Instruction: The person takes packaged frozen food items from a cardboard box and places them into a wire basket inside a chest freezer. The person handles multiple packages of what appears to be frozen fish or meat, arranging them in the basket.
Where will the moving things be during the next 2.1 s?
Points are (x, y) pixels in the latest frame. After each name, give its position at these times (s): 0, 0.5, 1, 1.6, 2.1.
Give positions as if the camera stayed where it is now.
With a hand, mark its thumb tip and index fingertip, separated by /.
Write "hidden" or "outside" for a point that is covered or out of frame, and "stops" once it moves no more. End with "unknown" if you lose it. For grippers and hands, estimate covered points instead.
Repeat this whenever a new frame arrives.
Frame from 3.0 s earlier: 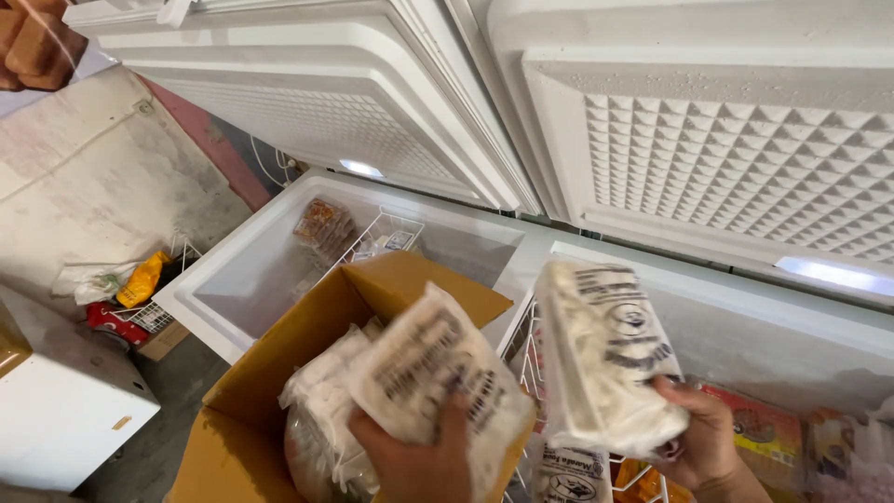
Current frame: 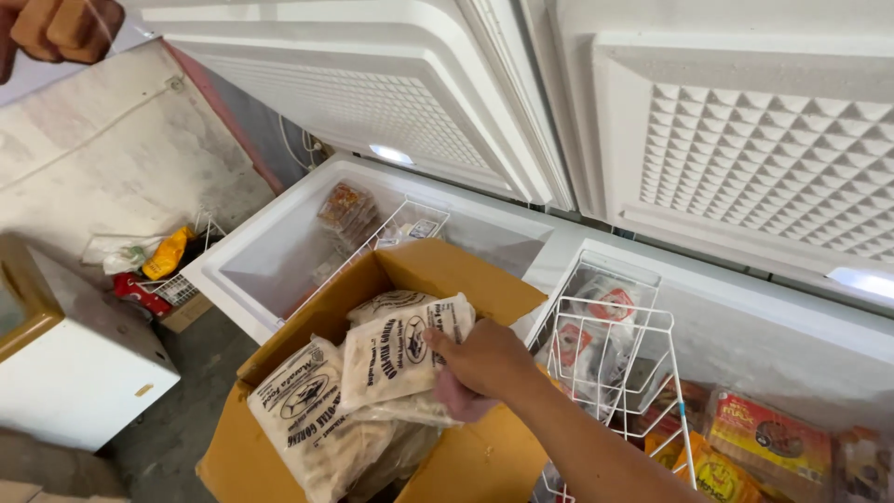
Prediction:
white wire basket: (615, 398) (615, 398) (615, 398) (672, 462) (654, 480)
right hand: (430, 334)/(448, 360) (553, 422)/(566, 403) outside outside outside

